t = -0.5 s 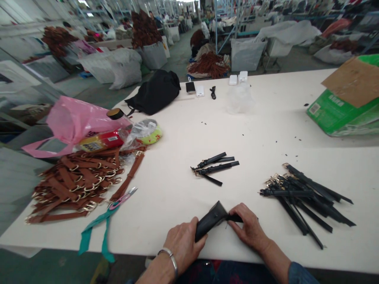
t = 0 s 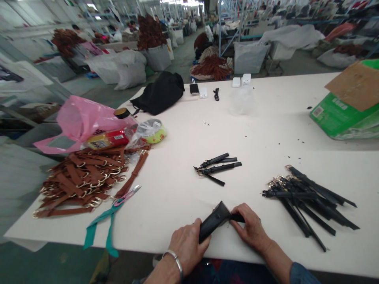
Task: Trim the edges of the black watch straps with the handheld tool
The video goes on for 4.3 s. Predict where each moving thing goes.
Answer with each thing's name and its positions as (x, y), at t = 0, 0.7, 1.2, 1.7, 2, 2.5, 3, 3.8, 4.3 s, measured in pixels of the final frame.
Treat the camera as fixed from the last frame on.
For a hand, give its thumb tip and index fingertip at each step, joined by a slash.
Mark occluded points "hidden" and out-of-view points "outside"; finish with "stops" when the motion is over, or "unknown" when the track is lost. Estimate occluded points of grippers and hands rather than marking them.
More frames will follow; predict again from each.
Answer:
black handheld trimmer: (214, 221) (211, 230) (200, 216) (203, 226) (207, 230) (209, 227) (207, 221) (210, 233) (223, 230)
left hand: (206, 238)/(201, 228) (202, 247)/(199, 234) (193, 232)/(188, 227) (195, 245)/(190, 236) (199, 245)/(194, 239) (202, 239)/(196, 233) (200, 237)/(195, 230) (198, 250)/(195, 239) (212, 249)/(212, 234)
right hand: (234, 221)/(234, 216) (234, 223)/(230, 215) (234, 224)/(229, 220) (234, 224)/(228, 222) (237, 227)/(232, 226) (238, 227)/(239, 227) (239, 226)/(237, 223) (236, 221)/(233, 223) (238, 217)/(234, 218)

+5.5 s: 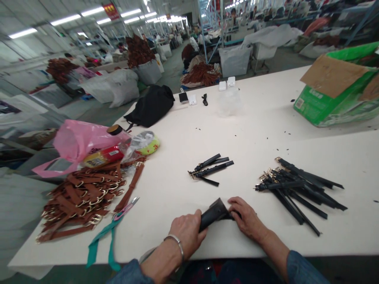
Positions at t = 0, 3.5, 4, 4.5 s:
black handheld trimmer: (212, 215) hidden hidden (179, 237)
black watch strap: (211, 170) (209, 171) (214, 186) (222, 217)
right hand: (234, 213)/(229, 212) (212, 179)/(205, 173) (202, 193)/(197, 191) (214, 221)/(207, 213)

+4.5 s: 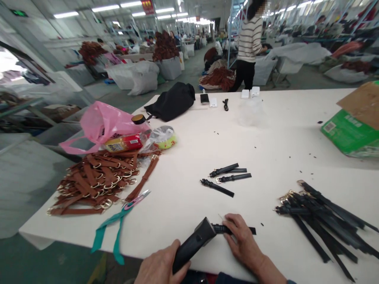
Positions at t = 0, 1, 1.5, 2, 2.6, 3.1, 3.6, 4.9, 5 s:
black handheld trimmer: (194, 244) (212, 234) (200, 247) (209, 244) (200, 250) (200, 251) (206, 252) stops
black watch strap: (232, 230) (233, 230) (233, 236) (234, 238) (237, 236) (236, 238) stops
left hand: (185, 262)/(183, 248) (202, 251)/(200, 237) (190, 266)/(186, 256) (200, 263)/(196, 250) (192, 270)/(188, 254) (191, 271)/(187, 257) (196, 274)/(193, 256) (196, 270)/(193, 259) (196, 271)/(192, 261)
right hand: (229, 235)/(223, 224) (233, 236)/(228, 227) (236, 240)/(232, 241) (237, 243)/(233, 244) (229, 242)/(225, 244) (231, 233)/(226, 231) (234, 241)/(228, 236) (229, 241)/(225, 238) (228, 238)/(226, 239)

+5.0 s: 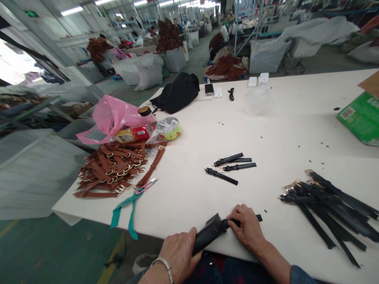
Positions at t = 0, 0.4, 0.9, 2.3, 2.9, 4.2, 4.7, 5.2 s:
black handheld trimmer: (208, 234) (208, 233) (207, 232) (221, 228) (227, 223) (215, 217) (215, 216) (219, 216)
black watch strap: (239, 222) (239, 221) (238, 219) (242, 220) (245, 218) (236, 224) stops
left hand: (200, 247)/(196, 238) (199, 247)/(196, 238) (199, 246)/(195, 237) (209, 242)/(210, 226) (213, 238)/(212, 224) (205, 222)/(202, 219) stops
right hand: (230, 221)/(228, 222) (230, 219)/(229, 221) (236, 217)/(234, 219) (244, 220)/(239, 217) (244, 220)/(241, 217) (242, 225)/(239, 228) stops

